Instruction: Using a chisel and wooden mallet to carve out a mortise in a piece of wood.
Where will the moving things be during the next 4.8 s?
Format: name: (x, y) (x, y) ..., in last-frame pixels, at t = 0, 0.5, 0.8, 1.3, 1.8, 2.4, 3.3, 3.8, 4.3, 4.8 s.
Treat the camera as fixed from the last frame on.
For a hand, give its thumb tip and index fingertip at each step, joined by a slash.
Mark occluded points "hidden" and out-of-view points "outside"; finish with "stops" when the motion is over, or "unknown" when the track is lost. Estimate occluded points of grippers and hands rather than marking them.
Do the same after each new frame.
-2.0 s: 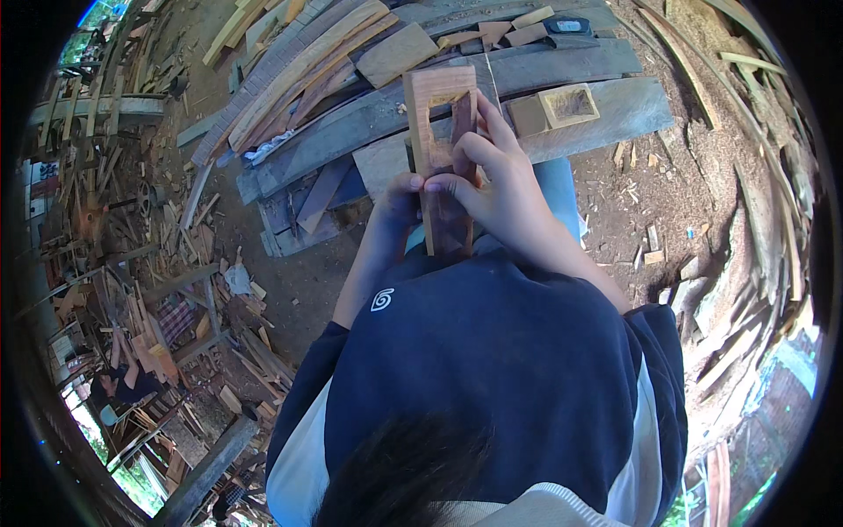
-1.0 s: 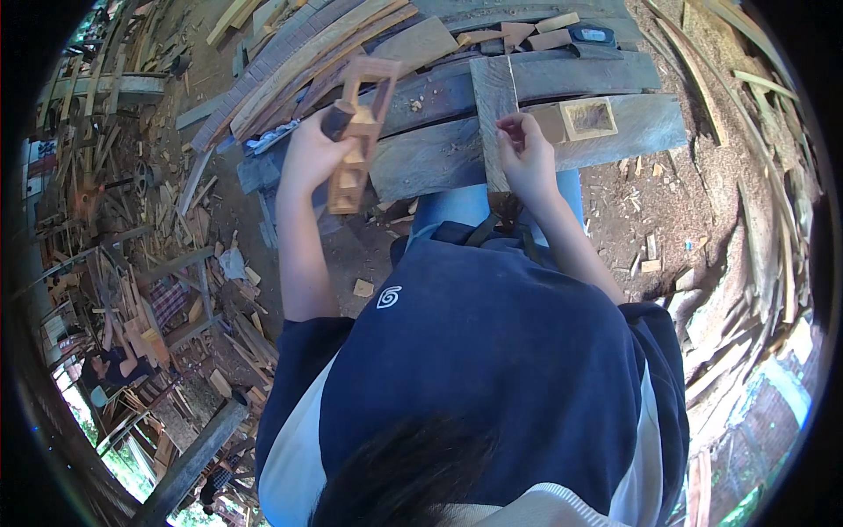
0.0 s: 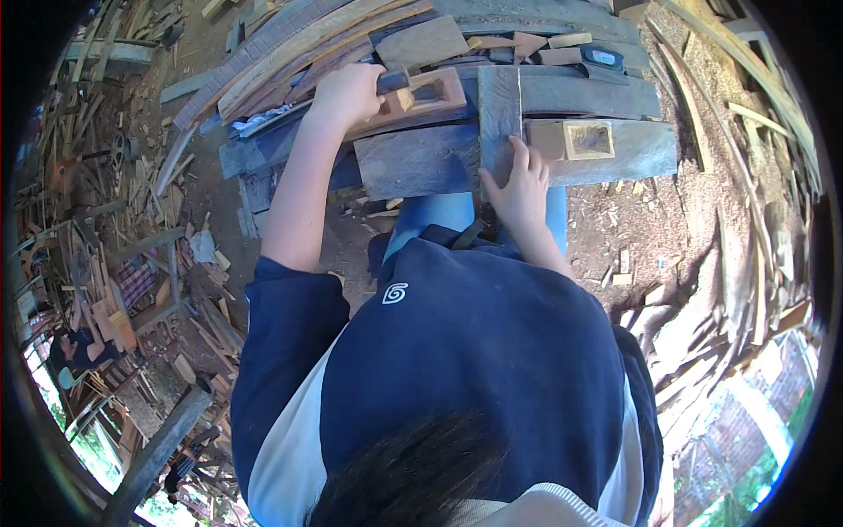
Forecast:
wooden-handled chisel: (382, 84) (366, 85) (315, 96) (363, 78) (376, 65) (396, 59) (408, 55) (405, 49) (396, 40) (382, 48)
flat wooden plank mallet: (501, 130) (507, 163) (509, 163) (493, 164) (494, 156) (494, 156) (497, 157) (478, 166) (446, 158) (466, 163)
left hand: (382, 102)/(383, 78) (389, 97)/(376, 68) (292, 52)/(297, 71) (371, 38)/(366, 54) (383, 37)/(377, 44) (403, 39)/(388, 25) (423, 25)/(418, 23) (419, 26)/(412, 28) (411, 20)/(393, 7) (397, 39)/(386, 29)
right hand: (496, 173)/(521, 137) (490, 191)/(517, 166) (506, 179)/(514, 166) (490, 181)/(497, 166) (485, 182)/(494, 159) (489, 188)/(496, 160) (492, 193)/(495, 168) (487, 214)/(489, 181) (463, 205)/(465, 174) (483, 214)/(487, 184)

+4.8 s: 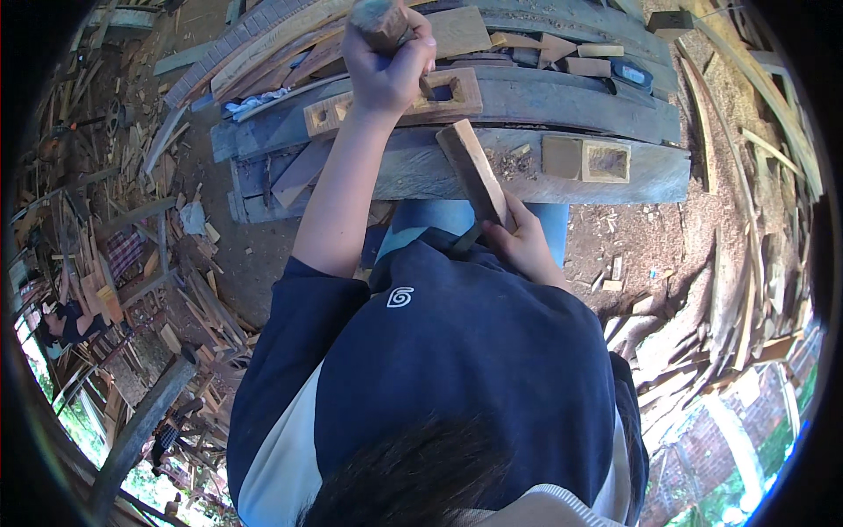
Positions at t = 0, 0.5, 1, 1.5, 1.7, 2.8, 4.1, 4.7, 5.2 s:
wooden-handled chisel: (398, 42) (415, 32) (402, 29) (418, 34) (416, 36) (413, 40) (423, 35) (416, 46) (420, 51)
flat wooden plank mallet: (477, 178) (484, 170) (485, 171) (510, 157) (716, 102) (443, 12) (673, 22) outside outside
left hand: (416, 33)/(405, 20) (436, 27)/(432, 20) (429, 26)/(420, 23) (448, 40)/(434, 23) (437, 40)/(430, 31) (443, 42)/(426, 33) (447, 36)/(427, 25) (443, 46)/(426, 30) (446, 53)/(430, 37)
right hand: (486, 224)/(493, 191) (491, 217)/(499, 184) (490, 216)/(499, 185) (519, 193)/(534, 155) (710, 101)/(716, 45) (511, 98)/(505, 57) unknown

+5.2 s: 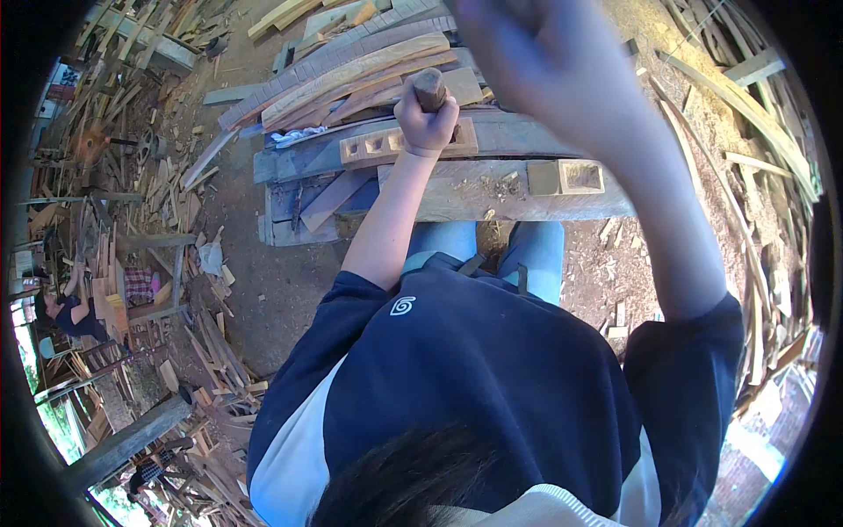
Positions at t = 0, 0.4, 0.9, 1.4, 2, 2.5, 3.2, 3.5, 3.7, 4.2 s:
wooden-handled chisel: (429, 94) (428, 106) (425, 101) (408, 121) (413, 160) (414, 178) (477, 122) (471, 111) (461, 112) (441, 139)
flat wooden plank mallet: (507, 16) (425, 82) (414, 46) (512, 68) (492, 158) stops
left hand: (448, 95)/(437, 84) (447, 94)/(433, 80) (447, 98)/(430, 84) (436, 118)/(418, 108) (446, 149)/(418, 136) (403, 134)/(389, 117) (392, 130)/(385, 140) (390, 135)/(384, 144) stops
right hand: (468, 64)/(473, 44) (437, 65)/(465, 73) (437, 69)/(461, 63) (513, 92)/(523, 95) (484, 166)/(500, 153) (398, 171)/(400, 165) (552, 109)/(525, 112) (535, 73)/(512, 78) (517, 80)/(498, 86) (474, 157)/(479, 152)

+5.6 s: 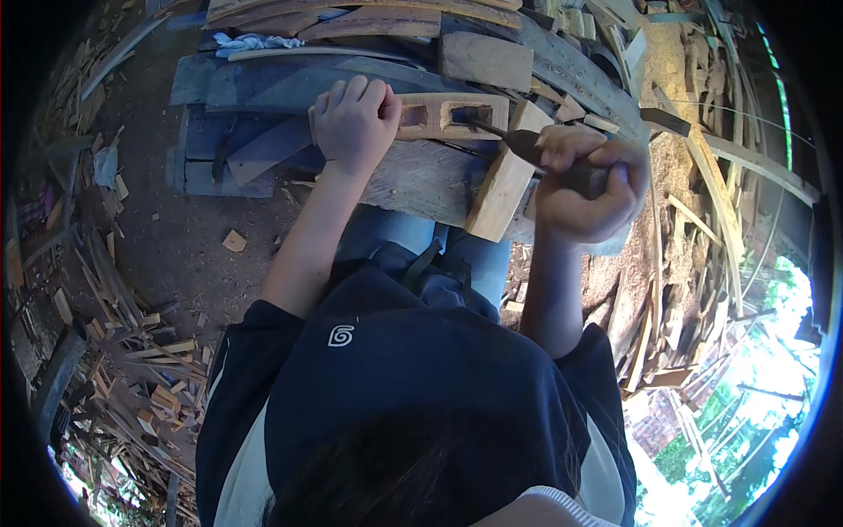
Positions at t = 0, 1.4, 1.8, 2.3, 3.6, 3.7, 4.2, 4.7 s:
wooden block with square mortises: (412, 116) (415, 115) (413, 104) (414, 92) (409, 94) (409, 95) (409, 97) (432, 103)
wooden-handled chisel: (540, 149) (522, 141) (539, 132) (576, 143) (563, 97) (567, 98) (554, 98) (559, 94)
left hand: (386, 90)/(378, 99) (391, 85)/(383, 91) (397, 69)/(386, 71) (402, 56)/(389, 58) (394, 66)/(381, 69) (394, 67)/(381, 70) (395, 67)/(383, 69) (495, 115)/(519, 56)
right hand: (614, 170)/(601, 150) (591, 163)/(571, 147) (594, 128)/(563, 125) (623, 125)/(610, 94) (554, 56)/(569, 68) (558, 58)/(572, 70) (542, 59)/(560, 74) (561, 57)/(578, 64)

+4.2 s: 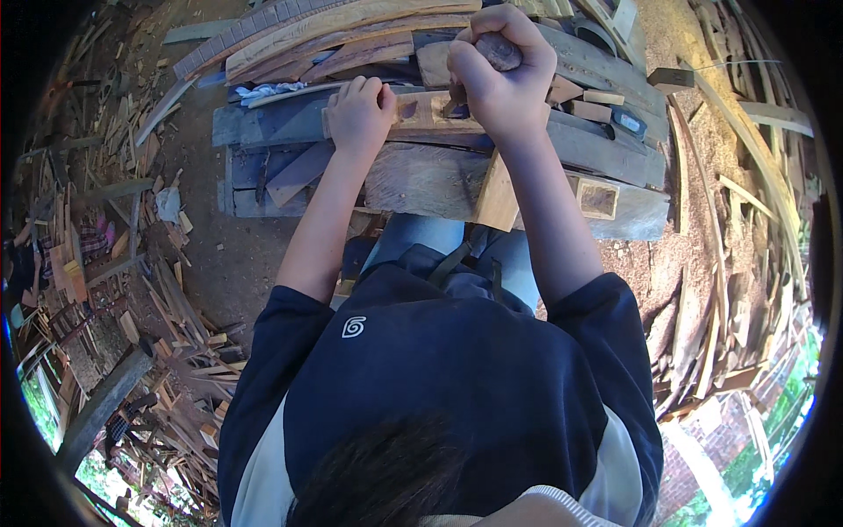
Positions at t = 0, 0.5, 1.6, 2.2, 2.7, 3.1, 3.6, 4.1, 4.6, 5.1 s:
wooden-handled chisel: (479, 70) (493, 67) (480, 56) (489, 56) (487, 48) (482, 42) (461, 36) (478, 48) (415, 72) (357, 102)
flat wooden plank mallet: (502, 171) (502, 171) (510, 158) (518, 161) (541, 162) (753, 184) (695, 107) (599, 33) (523, 61) (710, 196)
left hand: (387, 88)/(378, 93) (462, 107)/(465, 48) (520, 62)/(497, 71) (530, 65)/(506, 72) (522, 59)/(500, 68) (518, 57)/(501, 63) (497, 44)/(479, 55) (510, 60)/(489, 68) (530, 66)/(522, 58) (335, 79)/(325, 92)
right hand: (455, 41)/(474, 47) (483, 33)/(497, 32) (473, 192)/(524, 169) (489, 208)/(541, 175) (531, 198)/(539, 180) (734, 168)/(726, 119) (694, 58)/(702, 31) (589, 73)/(608, 54) (561, 104)/(571, 58) (706, 187)/(689, 162)

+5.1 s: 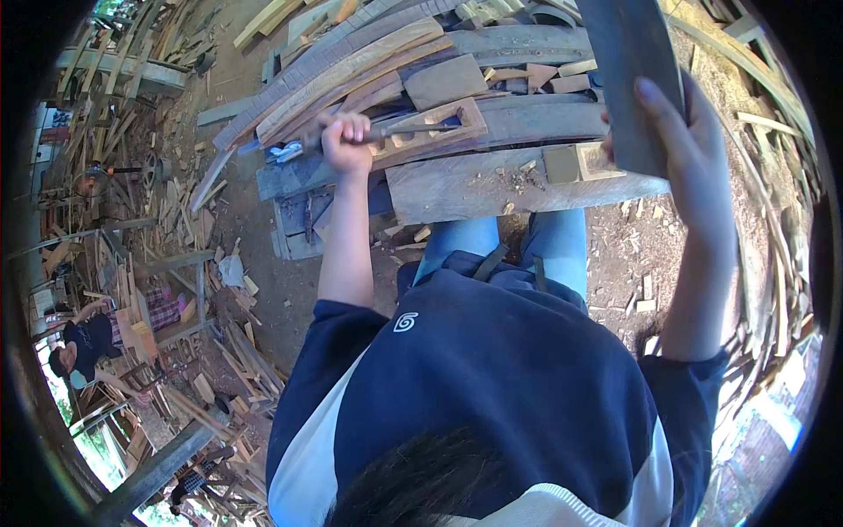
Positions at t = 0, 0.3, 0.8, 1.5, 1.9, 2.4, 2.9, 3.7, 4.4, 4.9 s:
wooden block with square mortises: (412, 136) (412, 136) (412, 136) (412, 136) (412, 136) (412, 136) (412, 136) (478, 156) (546, 243) (526, 219)
wooden-handled chisel: (361, 134) (366, 119) (413, 77) (448, 59) (409, 78) (356, 131) (332, 132) (444, 152) (492, 223) (473, 206)
flat wooden plank mallet: (635, 72) (617, 153) (620, 177) (519, 24) (439, 29) (621, 99) (551, 189) (526, 146) stops
left hand: (339, 121)/(335, 133) (348, 97)/(344, 107) (440, 66)/(429, 75) (474, 64)/(464, 66) (440, 67)/(433, 68) (323, 119)/(328, 129) (292, 130)/(307, 135) (458, 185)/(444, 136) (506, 266)/(515, 202) (487, 245)/(487, 182)
right hand: (627, 68)/(620, 65) (617, 188)/(613, 182) (612, 208)/(610, 204) (529, 52)/(540, 37) (477, 72)/(482, 40) (622, 137)/(621, 121) (550, 222)/(557, 220) (557, 194)/(547, 206) (533, 228)/(514, 234) (526, 214)/(514, 223)

